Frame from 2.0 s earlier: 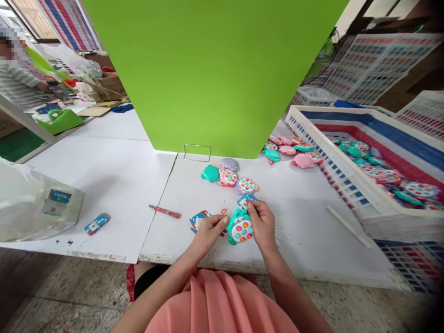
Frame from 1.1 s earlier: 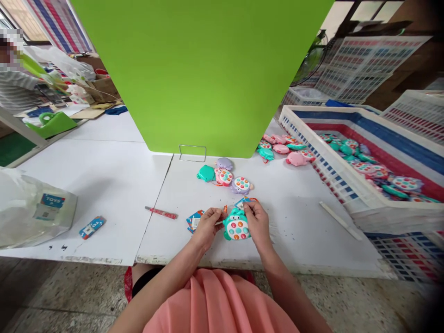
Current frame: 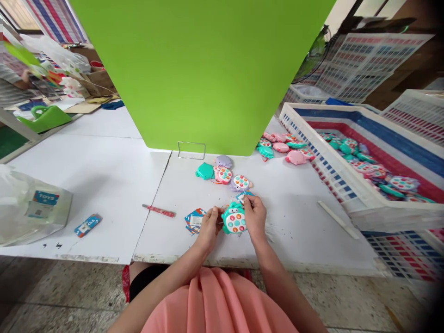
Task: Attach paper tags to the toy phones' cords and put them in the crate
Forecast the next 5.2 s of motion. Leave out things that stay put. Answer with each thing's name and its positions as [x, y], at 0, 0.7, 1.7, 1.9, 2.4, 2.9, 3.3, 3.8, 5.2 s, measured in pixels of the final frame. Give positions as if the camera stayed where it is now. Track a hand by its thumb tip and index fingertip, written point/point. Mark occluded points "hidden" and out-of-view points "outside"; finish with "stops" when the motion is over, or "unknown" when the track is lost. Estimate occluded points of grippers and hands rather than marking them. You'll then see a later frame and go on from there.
teal toy phone: [234, 219] [234, 221] [237, 227] [237, 228] [240, 231] [229, 231] [229, 231] [228, 232] [226, 239]
blue paper tag: [243, 197] [253, 198] hidden hidden hidden [229, 221] [227, 221] [227, 222] [226, 233]
left hand: [217, 206]/[224, 212] [222, 204]/[223, 209] [237, 207]/[241, 197] [238, 211]/[243, 204] [240, 223]/[246, 224] [225, 210]/[224, 211] [222, 210]/[224, 210] [224, 211]/[225, 210] [223, 221]/[226, 222]
right hand: [246, 197]/[244, 198] [251, 202]/[248, 202] [238, 210]/[236, 209] [240, 208]/[240, 211] [235, 208]/[232, 210] [234, 210]/[227, 210] [234, 212]/[227, 215] [232, 214]/[228, 219] [231, 221]/[230, 231]

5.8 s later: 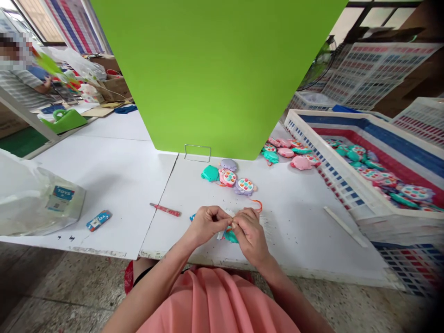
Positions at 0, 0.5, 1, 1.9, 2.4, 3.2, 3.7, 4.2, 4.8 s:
teal toy phone: [232, 236] [225, 236] [238, 230] [257, 213] hidden hidden hidden hidden hidden
blue paper tag: [221, 234] [223, 236] [231, 207] [234, 212] hidden hidden hidden hidden hidden
left hand: [233, 222]/[230, 223] [230, 221]/[229, 222] [236, 227]/[234, 219] [224, 216]/[225, 212] [217, 218]/[223, 211] [225, 216]/[226, 215] [210, 202]/[212, 203] [209, 215]/[210, 216] [200, 224]/[198, 217]
right hand: [235, 223]/[232, 231] [234, 221]/[233, 230] [242, 204]/[241, 194] [259, 207]/[256, 203] [280, 190]/[277, 184] [231, 221]/[229, 210] [232, 216]/[229, 219] [244, 200]/[244, 201] [235, 211]/[235, 210]

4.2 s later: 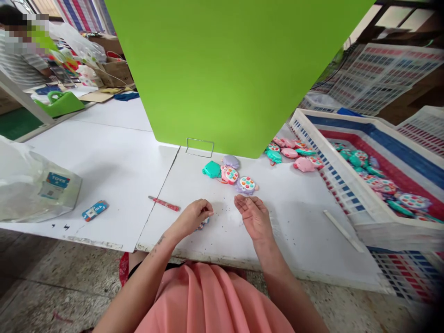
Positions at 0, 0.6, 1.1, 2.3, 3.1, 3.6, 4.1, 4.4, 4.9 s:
purple toy phone: [247, 185] [247, 185] [247, 185] [247, 185] [247, 185] [250, 183] [251, 185] [258, 198] [255, 199]
blue paper tag: hidden [202, 211] [204, 211] [222, 217] [232, 225] [266, 223] [261, 219] [253, 216] [250, 214]
left hand: [210, 213]/[210, 213] [199, 220]/[198, 213] [207, 211]/[204, 210] [217, 226]/[228, 216] [227, 217]/[230, 221] [248, 195]/[247, 196] [249, 192]/[249, 194] [253, 200]/[251, 203] [253, 206]/[257, 208]
right hand: [247, 200]/[247, 201] [238, 210]/[237, 209] [234, 212]/[231, 211] [228, 217]/[227, 213] [233, 224]/[232, 226] [268, 221]/[267, 225] [264, 218]/[263, 222] [255, 212]/[257, 218] [256, 207]/[255, 208]

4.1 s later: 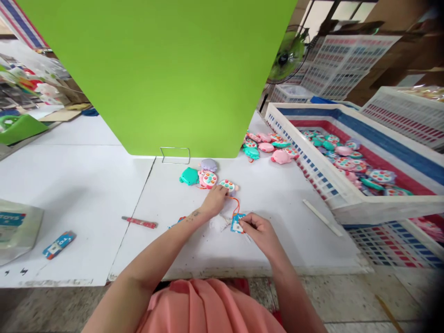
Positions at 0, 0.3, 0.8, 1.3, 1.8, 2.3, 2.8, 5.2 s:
purple toy phone: [228, 188] [233, 201] [227, 204] [225, 207] [223, 207] [224, 205] [220, 208] hidden
blue paper tag: [238, 223] [229, 220] [226, 220] [222, 221] [218, 222] [214, 223] [207, 220] hidden
left hand: [227, 195]/[228, 197] [229, 203]/[228, 207] [229, 211]/[233, 212] [230, 234]/[237, 235] [233, 244]/[237, 245] [216, 226]/[215, 226] [206, 224]/[206, 224] [210, 226]/[211, 228]
right hand: [240, 221]/[240, 225] [231, 216]/[234, 223] [230, 212]/[231, 212] [224, 213]/[227, 216] [223, 212]/[225, 216] [220, 217]/[219, 216] [215, 221]/[211, 222] [309, 156]/[302, 154]

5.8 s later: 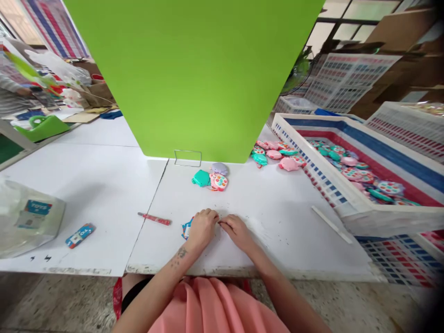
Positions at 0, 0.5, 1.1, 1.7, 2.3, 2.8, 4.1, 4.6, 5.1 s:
blue paper tag: hidden hidden [194, 224] [198, 227] [206, 223] [208, 227] [215, 226] [229, 225] [226, 220]
left hand: [217, 218]/[218, 220] [197, 211]/[200, 214] [189, 233]/[190, 225] [199, 228]/[197, 228] [203, 229]/[209, 228] [202, 232]/[211, 225] [208, 214]/[208, 215] [205, 187]/[207, 188] [208, 194]/[211, 194]
right hand: [222, 223]/[219, 223] [231, 211]/[227, 208] [224, 214]/[223, 213] [209, 228]/[208, 227] [213, 225]/[211, 228] [214, 223]/[212, 225] [215, 223]/[213, 224] [231, 222]/[229, 225] [228, 216]/[226, 219]

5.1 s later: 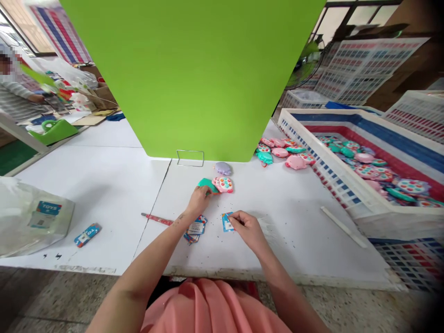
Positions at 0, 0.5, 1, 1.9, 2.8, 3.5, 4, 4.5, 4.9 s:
teal toy phone: [207, 186] [223, 202] [219, 203] [218, 205] [214, 207] [215, 209] [250, 209] hidden hidden
blue paper tag: [228, 222] [224, 219] [221, 219] hidden hidden hidden [258, 191] hidden hidden
left hand: [210, 194]/[213, 194] [221, 208]/[220, 209] [221, 208]/[223, 202] [225, 222]/[229, 221] [212, 217]/[213, 215] [214, 219]/[214, 220] [211, 224]/[215, 221] [224, 225]/[225, 222] [219, 220]/[221, 220]
right hand: [230, 218]/[228, 221] [226, 215]/[226, 219] [222, 213]/[222, 212] [220, 216]/[221, 218] [218, 216]/[215, 219] [217, 218]/[217, 225] [270, 174]/[270, 178] [346, 151]/[339, 152] [221, 221]/[216, 214]

